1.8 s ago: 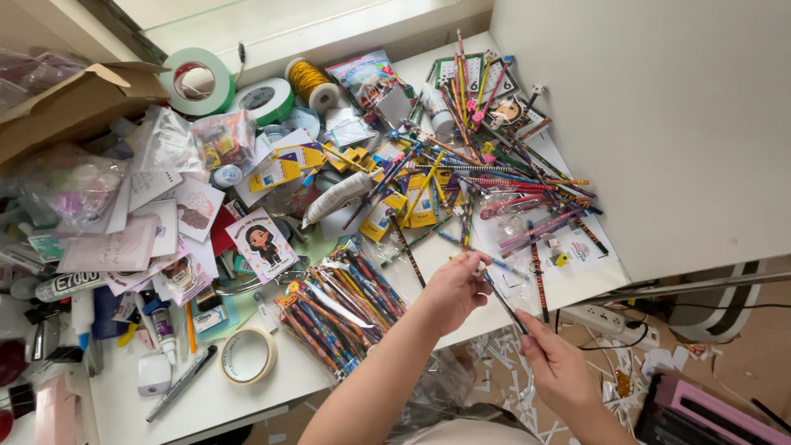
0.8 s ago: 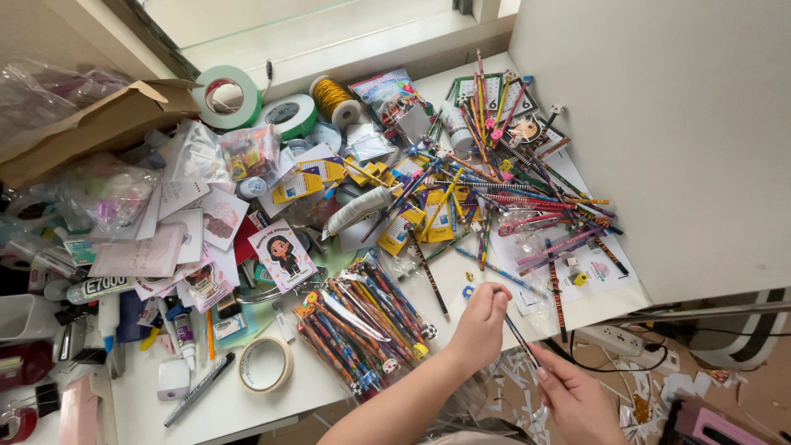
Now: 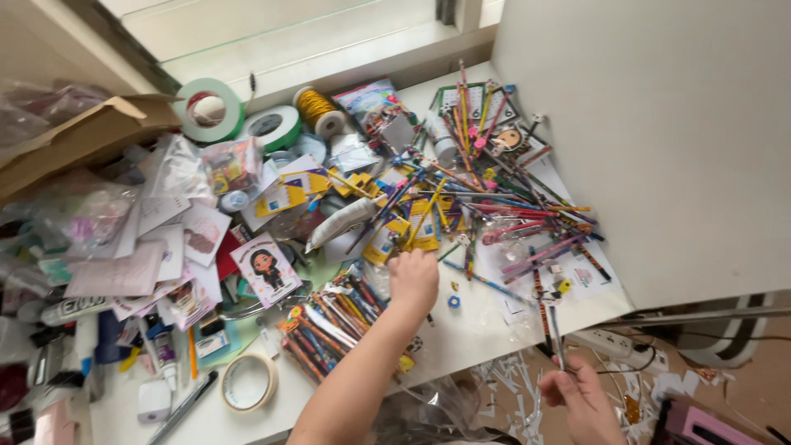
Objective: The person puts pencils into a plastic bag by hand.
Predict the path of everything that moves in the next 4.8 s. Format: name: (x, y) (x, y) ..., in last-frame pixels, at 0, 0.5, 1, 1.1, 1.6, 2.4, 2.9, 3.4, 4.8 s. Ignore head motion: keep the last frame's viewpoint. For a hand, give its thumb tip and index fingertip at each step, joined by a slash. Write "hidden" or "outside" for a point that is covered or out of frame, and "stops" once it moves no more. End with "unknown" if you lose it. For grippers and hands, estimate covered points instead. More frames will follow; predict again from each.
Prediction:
bunch of dark green pencils with toppers: (557, 340) (544, 308) (469, 312) (456, 314) (408, 322) (376, 339) (390, 318) (410, 300) (419, 304)
green pencil with soccer ball topper: (524, 142) (524, 142) (524, 142) (524, 142) (524, 142) (524, 142) (524, 142) (524, 142) (470, 270)
left hand: (424, 280)/(432, 275) (480, 288)/(490, 291) (463, 298)/(472, 296) (450, 300)/(458, 293) (412, 317)/(419, 303) (383, 342)/(386, 325) (392, 317)/(394, 298) (415, 299)/(421, 285) (433, 300)/(425, 282)
right hand: (564, 377)/(555, 368) (544, 346)/(538, 332) (504, 287)/(496, 284) (528, 237)/(525, 230) (523, 234)/(518, 228) (527, 202)/(521, 208) (467, 214)/(466, 202) (418, 285)/(421, 285) (472, 287)/(468, 281)

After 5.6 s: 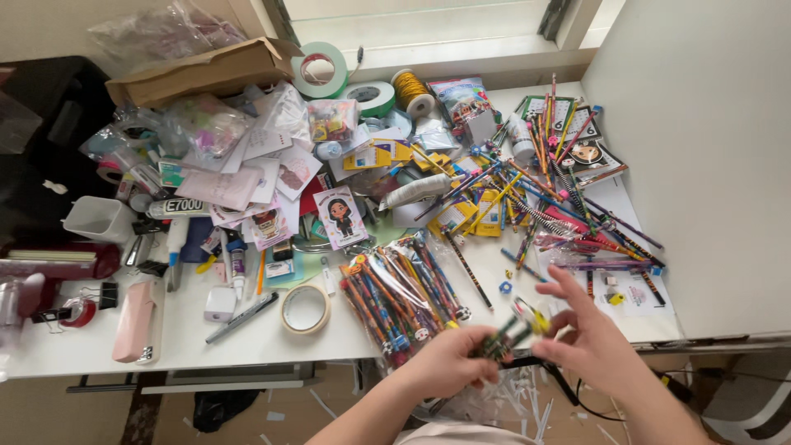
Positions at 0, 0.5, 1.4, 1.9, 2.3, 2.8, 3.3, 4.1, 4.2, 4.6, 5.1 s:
bunch of dark green pencils with toppers: (501, 342) outside outside (454, 380) (421, 315) (436, 310) (435, 310) (422, 312) (421, 311) (417, 304) (419, 295)
left hand: (496, 372)/(512, 357) outside (442, 439)/(443, 432) outside/(449, 430) outside/(452, 435) outside/(450, 439) outside/(450, 439) outside/(439, 432) outside/(437, 433) outside/(442, 444) (406, 341)/(417, 313)
right hand: (534, 354)/(546, 283) outside/(515, 443) outside (475, 405)/(480, 396) (456, 334)/(453, 332) (479, 359)/(472, 347) (465, 363)/(472, 349) (434, 358)/(443, 359) (432, 357)/(442, 361) (428, 341)/(424, 354) (430, 345)/(441, 328)

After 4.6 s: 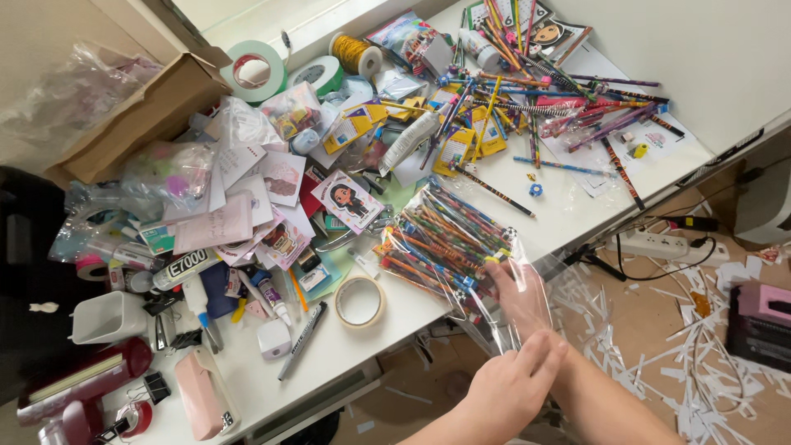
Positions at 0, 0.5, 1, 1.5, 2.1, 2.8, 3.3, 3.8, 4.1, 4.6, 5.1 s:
pair of blue and orange-black pencils: hidden hidden (562, 321) (637, 387) (570, 276) (502, 255) (510, 262) (506, 272) (508, 213) (519, 168) (523, 169)
light blue patterned pencil: (562, 167) (562, 167) (562, 167) (562, 167) (562, 167) (550, 156) (551, 131) (614, 132) (568, 200) (621, 192) (614, 190)
left hand: (542, 383)/(562, 350) (472, 280)/(469, 250) (474, 276)/(463, 243) (659, 444)/(658, 432) (582, 287)/(585, 300) (523, 252)/(531, 249) (526, 241)/(534, 235) (520, 253)/(527, 247) (526, 213)/(521, 201) (554, 183)/(538, 162) (596, 208)/(588, 203)
right hand: (494, 270)/(494, 284) (496, 273)/(497, 254) (603, 337)/(600, 316) (675, 355)/(653, 344) (609, 190)/(592, 203) (561, 165)/(568, 172) (558, 138)/(549, 137) (608, 163)/(603, 157) (563, 214)/(561, 194) (602, 206)/(599, 196) (592, 210)/(589, 189)

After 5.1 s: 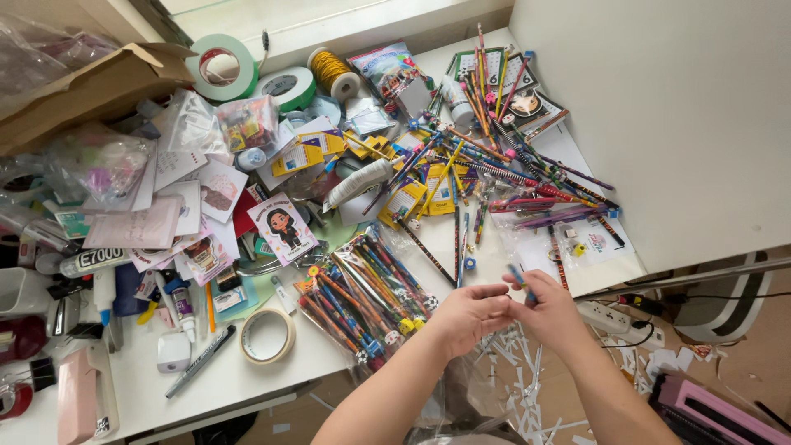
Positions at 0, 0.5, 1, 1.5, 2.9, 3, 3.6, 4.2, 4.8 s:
light blue patterned pencil: (529, 294) (503, 310) (499, 315) (524, 302) (546, 316) (548, 319) (512, 349) outside outside
purple patterned pencil: hidden hidden hidden hidden (538, 332) (540, 332) (507, 356) outside outside
left hand: (507, 308)/(507, 296) (479, 285)/(481, 281) (479, 294)/(480, 288) (480, 276)/(496, 279) (502, 254)/(495, 266) (520, 262)/(494, 260) (465, 286)/(482, 282) (436, 381)/(448, 375) outside/(440, 424)
right hand: (504, 308)/(507, 286) (516, 336)/(508, 313) (510, 348)/(507, 317) (526, 308)/(516, 305) (530, 317)/(523, 319) (531, 318)/(525, 316) (498, 345)/(489, 333) (464, 432)/(453, 431) outside

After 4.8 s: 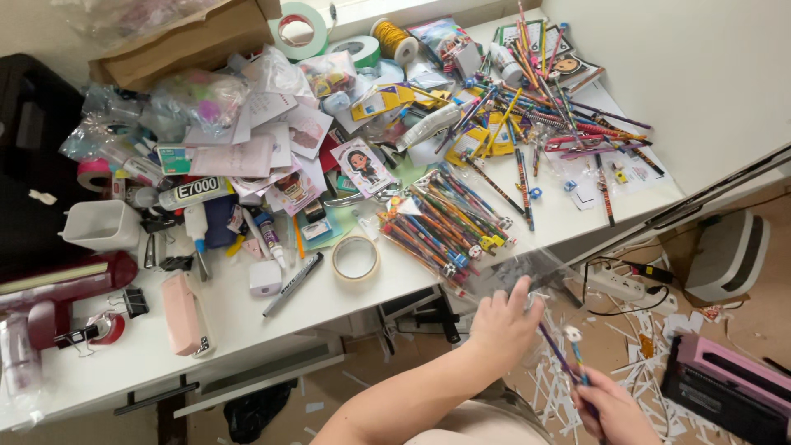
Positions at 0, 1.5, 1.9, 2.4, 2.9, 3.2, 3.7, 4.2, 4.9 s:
clear plastic bag of pencils: (455, 235) (452, 232) (455, 232) (456, 230) (446, 226) (450, 223) (446, 221) (454, 210) (442, 210)
light blue patterned pencil: (586, 386) (562, 400) (643, 407) (555, 326) (466, 220) (455, 225) (456, 214) (460, 201) hidden
purple patterned pencil: (566, 366) (569, 397) (654, 404) (563, 326) (471, 218) (460, 223) (461, 211) (465, 198) hidden
left hand: (517, 343)/(538, 307) (585, 403)/(577, 381) (532, 350)/(532, 323) (529, 328)/(530, 303) (521, 327)/(531, 293) (519, 327)/(530, 293) (536, 303)/(526, 296) (547, 277)/(535, 272) (472, 230)/(453, 199)
right hand: (578, 395)/(566, 373) (600, 425)/(594, 408) outside (601, 356)/(596, 354) (495, 247)/(492, 237) (501, 273)/(495, 251) (490, 238)/(490, 228) (495, 232)/(497, 221) unknown

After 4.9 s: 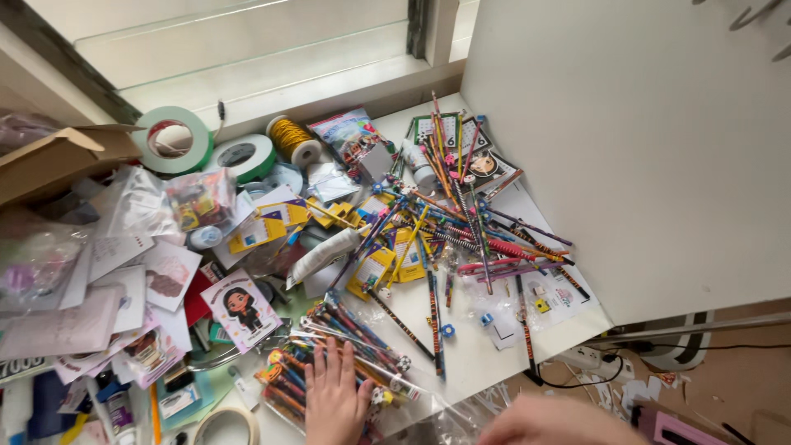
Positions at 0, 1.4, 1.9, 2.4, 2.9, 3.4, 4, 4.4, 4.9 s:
dark pencil with pink topper: hidden (528, 217) (486, 289) (412, 316) (402, 314) (427, 305) (447, 326) (504, 391) outside
black-and-white striped pencil with pink topper: hidden hidden hidden hidden (465, 206) (432, 287) (455, 321) (509, 398) outside
left hand: (372, 387)/(348, 350) (345, 382)/(333, 351) (455, 283)/(455, 277) (410, 291)/(413, 288) (407, 289)/(402, 292) (415, 281)/(411, 284) (455, 346)/(460, 355) (490, 428)/(478, 413) outside/(461, 444)

